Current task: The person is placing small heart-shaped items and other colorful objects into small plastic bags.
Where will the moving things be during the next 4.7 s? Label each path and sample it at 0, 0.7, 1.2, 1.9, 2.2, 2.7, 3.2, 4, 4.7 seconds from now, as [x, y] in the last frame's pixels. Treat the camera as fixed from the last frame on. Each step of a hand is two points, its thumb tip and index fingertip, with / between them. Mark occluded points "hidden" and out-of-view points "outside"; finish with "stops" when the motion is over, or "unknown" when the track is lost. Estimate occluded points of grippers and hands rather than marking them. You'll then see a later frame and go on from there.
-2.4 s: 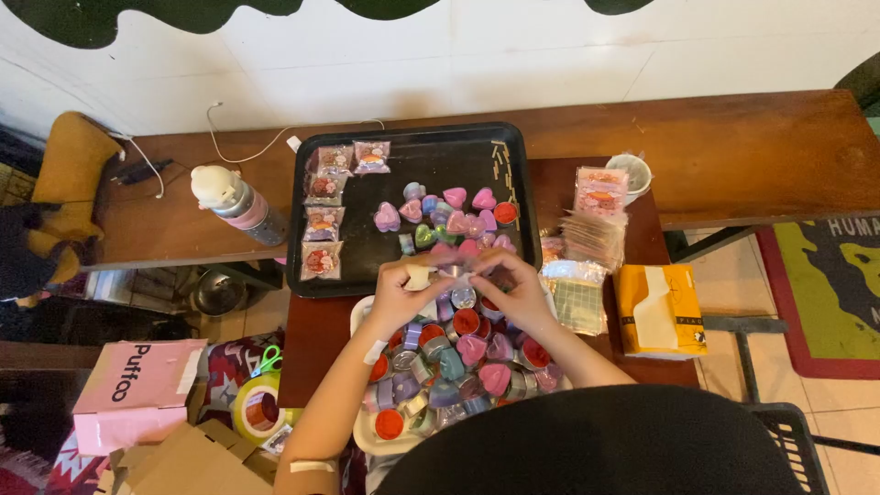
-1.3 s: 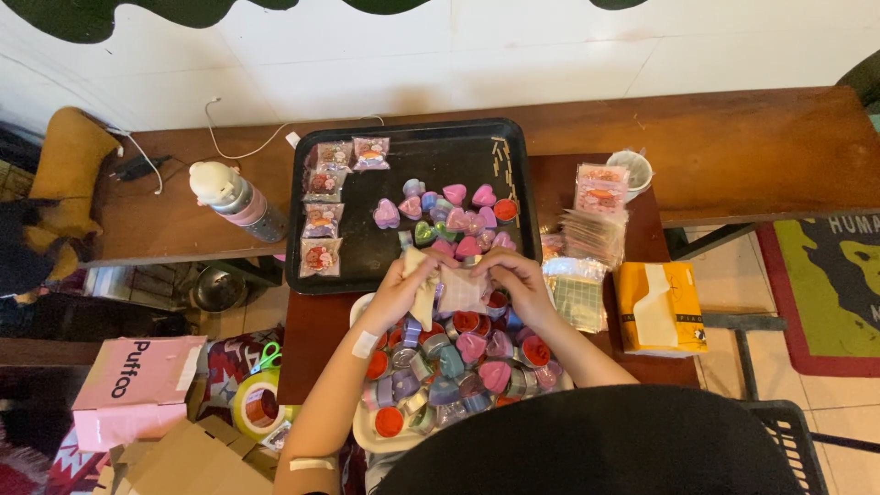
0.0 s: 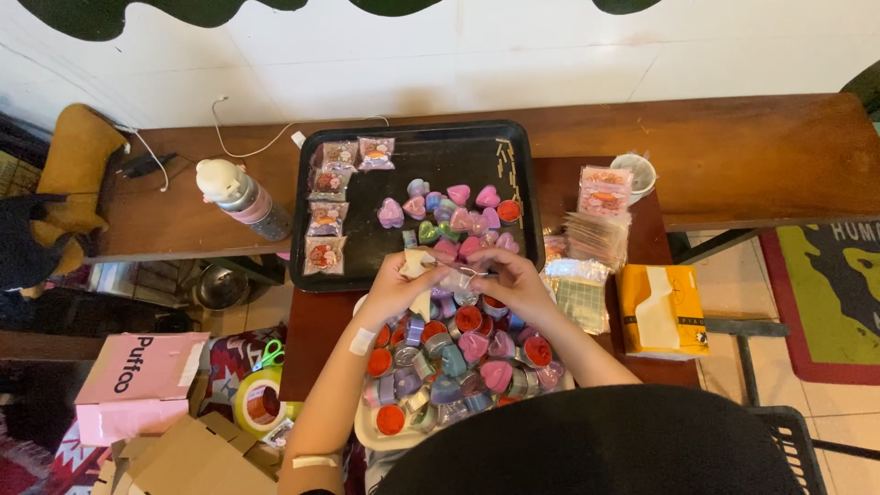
crumpled cream tissue: [415, 267] [418, 264] [423, 269] [428, 279] [424, 273] [426, 273] [422, 279] [359, 236] [358, 171]
small pinkish bag with candle: [458, 278] [462, 269] [463, 274] [467, 284] [462, 281] [461, 276] [463, 287] [399, 230] [380, 187]
left hand: [443, 273]/[448, 262] [448, 279]/[454, 248] [450, 278]/[449, 259] [453, 284]/[459, 270] [447, 273]/[453, 260] [443, 271]/[450, 259] [451, 280]/[455, 271] [383, 233]/[381, 228] [369, 178]/[365, 173]
right hand: [475, 284]/[469, 260] [482, 268]/[472, 255] [477, 274]/[467, 253] [472, 287]/[472, 267] [477, 280]/[474, 261] [476, 279]/[482, 272] [476, 281]/[482, 275] [485, 264]/[483, 253] [491, 257]/[490, 251]

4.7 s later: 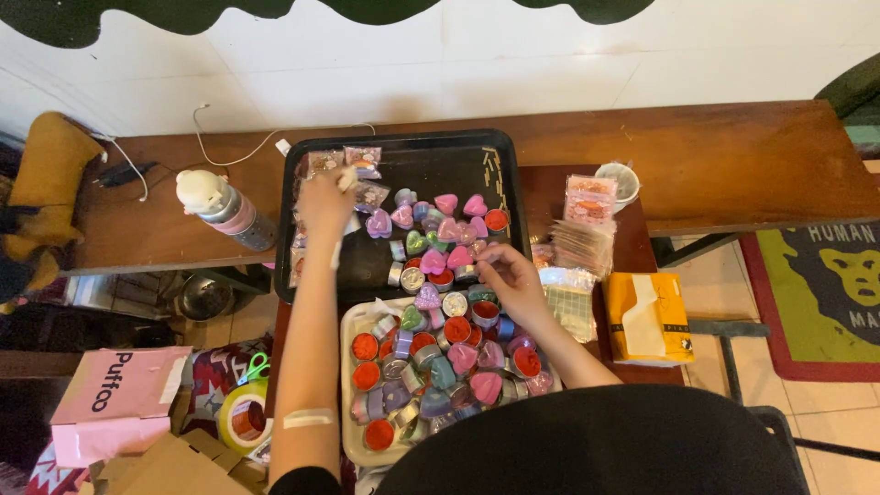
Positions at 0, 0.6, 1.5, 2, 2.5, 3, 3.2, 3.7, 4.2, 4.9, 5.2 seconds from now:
crumpled cream tissue: [346, 180] [356, 196] [373, 224] [430, 268] [444, 285] [446, 276] [425, 258] [425, 273] hidden hidden hidden
purple heart candle: [378, 223] [378, 223] [388, 221] [470, 274] [455, 293] [457, 295] [473, 284] [461, 307] stops
small green checkered bag: hidden hidden hidden hidden hidden hidden hidden hidden hidden [566, 269] [561, 219]
left hand: [358, 188]/[354, 182] [349, 211]/[337, 199] [400, 234]/[382, 202] [438, 273]/[428, 235] [439, 277]/[455, 253] [452, 278]/[448, 272] [436, 259]/[434, 252] [422, 263]/[442, 250] [436, 265]/[457, 254] [544, 315]/[541, 312] [551, 300]/[559, 293]
right hand: [481, 267]/[479, 261] [477, 271]/[476, 266] [487, 260]/[484, 249] [469, 291]/[471, 263] [456, 307]/[462, 278] [453, 313]/[462, 273] [474, 304]/[474, 268] [554, 297]/[553, 268] [572, 318]/[573, 313] [587, 249]/[586, 243] [588, 239]/[590, 237]

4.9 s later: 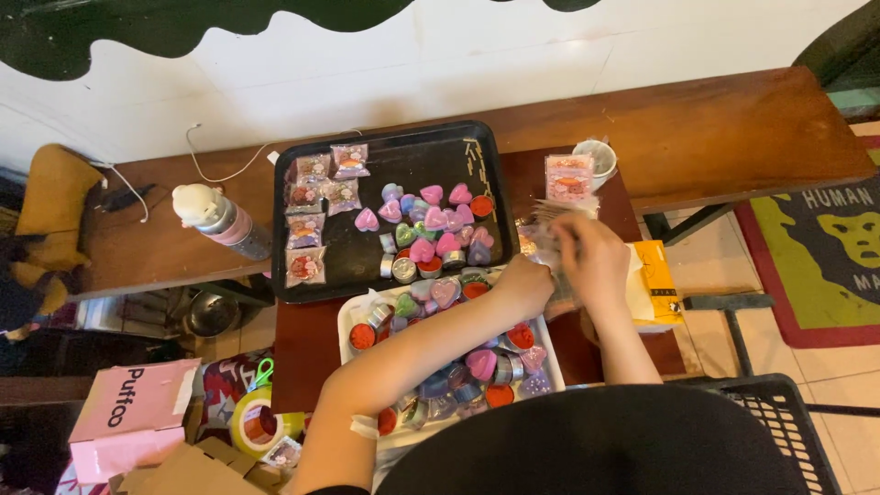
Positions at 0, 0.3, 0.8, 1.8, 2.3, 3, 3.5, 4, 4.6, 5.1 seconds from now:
crumpled cream tissue: hidden hidden [390, 284] [397, 270] [400, 261] [419, 270] [398, 277] [397, 273] [396, 276] [401, 295]
purple heart candle: [445, 290] [445, 290] [445, 290] [441, 273] [441, 271] [445, 277] hidden hidden hidden hidden
small green checkered bag: [545, 247] [528, 198] [425, 251] [421, 264] [426, 265] [437, 275] [426, 276] [435, 281] stops
left hand: [535, 299]/[532, 297] [537, 282]/[545, 275] [416, 247]/[425, 243] [419, 271]/[411, 269] [417, 276]/[415, 269] [430, 287]/[441, 275] [431, 277]/[429, 259] [421, 267]/[426, 254] [425, 270]/[432, 254] [420, 271]/[432, 268]
right hand: [563, 226]/[561, 221] [558, 214]/[559, 212] [433, 283]/[431, 272] [448, 294]/[449, 264] [453, 289]/[455, 267] [446, 294]/[447, 266] [447, 288]/[441, 262] [458, 268]/[452, 257] [468, 263]/[459, 255] [472, 266]/[460, 268]

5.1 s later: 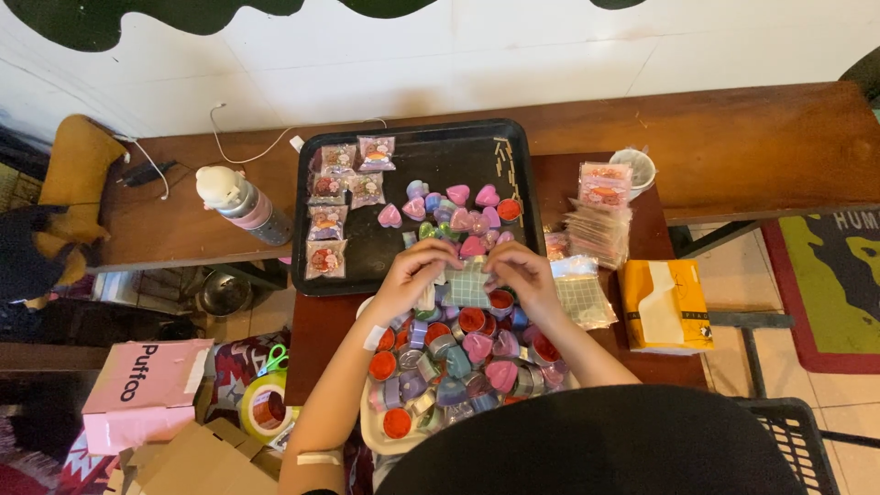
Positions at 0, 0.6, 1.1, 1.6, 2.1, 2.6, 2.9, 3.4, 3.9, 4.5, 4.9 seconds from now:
crumpled cream tissue: [425, 292] [378, 253] [383, 248] [388, 244] [393, 239] [406, 245] [414, 249] [426, 254] [449, 245] stops
small green checkered bag: [467, 286] [421, 256] [387, 234] [360, 216] stops
pink heart candle: [389, 214] [389, 214] [389, 214] [389, 214] [389, 214] [389, 214] [389, 214] [450, 249] [463, 233] [460, 248] [458, 251]
left hand: [445, 268]/[457, 267] [408, 254]/[409, 232] [389, 222]/[366, 207] [370, 236]/[351, 223] [409, 234]/[405, 218] [379, 234]/[381, 215] [399, 220]/[376, 190] [458, 275]/[446, 238] [425, 223]/[454, 218] [441, 236]/[456, 228] [439, 238]/[451, 228]
right hand: [499, 267]/[487, 268] [493, 259]/[495, 241] [479, 264]/[480, 252] [477, 265]/[476, 256] [520, 238]/[522, 225] [467, 269]/[463, 250] [463, 268]/[456, 249] [452, 273]/[450, 223] [461, 258]/[456, 215] [457, 265]/[455, 226] [455, 267]/[454, 233]

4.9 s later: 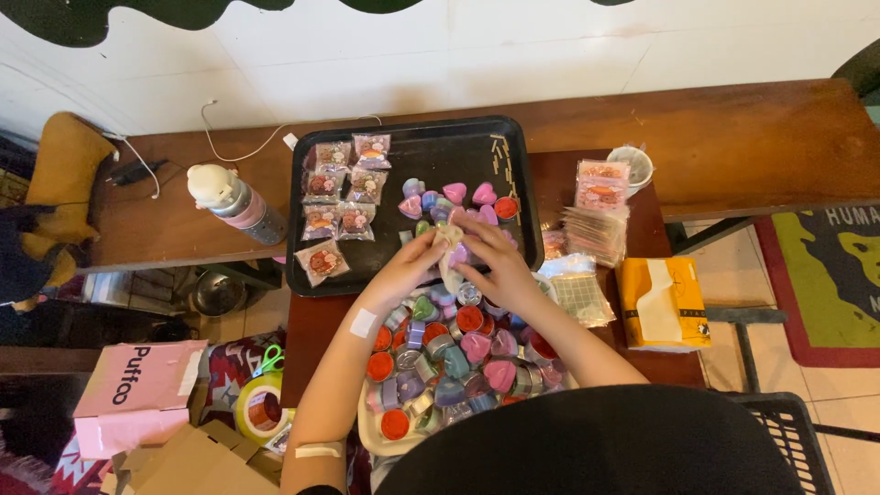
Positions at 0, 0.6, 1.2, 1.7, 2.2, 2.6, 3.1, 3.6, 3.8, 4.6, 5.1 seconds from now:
crumpled cream tissue: [448, 247] [450, 246] [430, 232] hidden hidden hidden hidden hidden hidden [467, 261] [417, 240]
small green checkered bag: hidden hidden hidden hidden hidden hidden [592, 286] [589, 257] [574, 249] [504, 236] [459, 230]
left hand: [440, 241]/[452, 231] [449, 244]/[454, 240] [435, 230]/[430, 214] [445, 253]/[461, 240] [553, 292]/[560, 270] [570, 276]/[570, 262] [569, 314]/[563, 286] [568, 274]/[566, 258] [558, 258]/[549, 237] [480, 266]/[477, 252] [446, 236]/[441, 234]
right hand: [456, 270]/[455, 236] [454, 282]/[451, 238] [479, 268]/[464, 237] [577, 324]/[570, 284] [585, 286]/[586, 277] [607, 286]/[611, 284] [619, 279]/[615, 274] [606, 288]/[607, 286] [571, 302]/[576, 296] [521, 232]/[514, 215] [486, 238]/[498, 204]

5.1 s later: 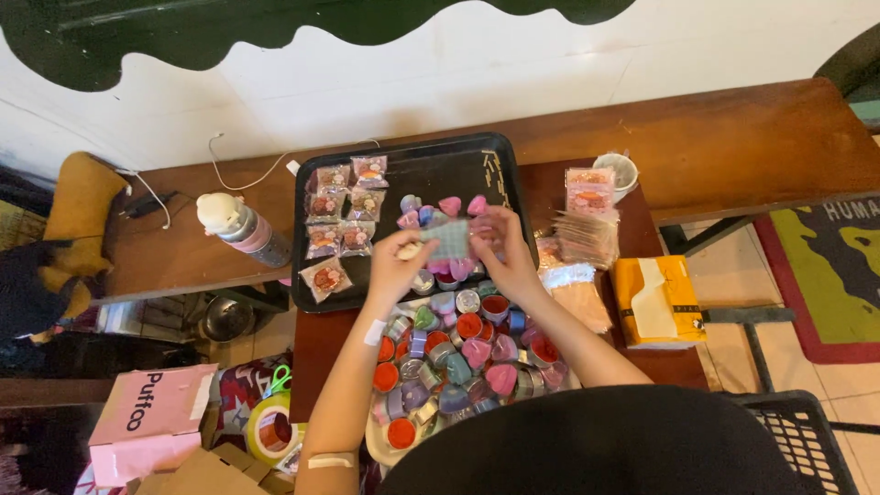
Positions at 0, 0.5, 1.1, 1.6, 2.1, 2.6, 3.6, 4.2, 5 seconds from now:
crumpled cream tissue: [408, 252] [406, 250] [423, 269] [429, 273] [435, 277] [420, 266] [423, 283] [424, 285] [419, 262]
pink heart candle: [462, 265] [466, 260] [473, 244] [465, 251] [461, 259] [461, 252] hidden hidden hidden
small green checkered bag: [448, 239] [437, 238] [454, 245] [455, 242] [461, 253] [459, 249] [459, 272] [459, 272] [461, 258]
left hand: [436, 247]/[431, 245] [431, 242]/[415, 243] [433, 254]/[432, 249] [431, 257]/[442, 244] [459, 271]/[457, 249] [452, 263]/[450, 248] [445, 262]/[455, 250] [443, 256]/[448, 257] [445, 255]/[445, 233]
right hand: [475, 245]/[484, 213] [460, 281]/[462, 249] [487, 254]/[497, 235] [479, 261]/[479, 244] [472, 265]/[476, 253] [472, 266]/[473, 246] [488, 259]/[485, 257] [488, 257]/[483, 254] [482, 256]/[490, 241]

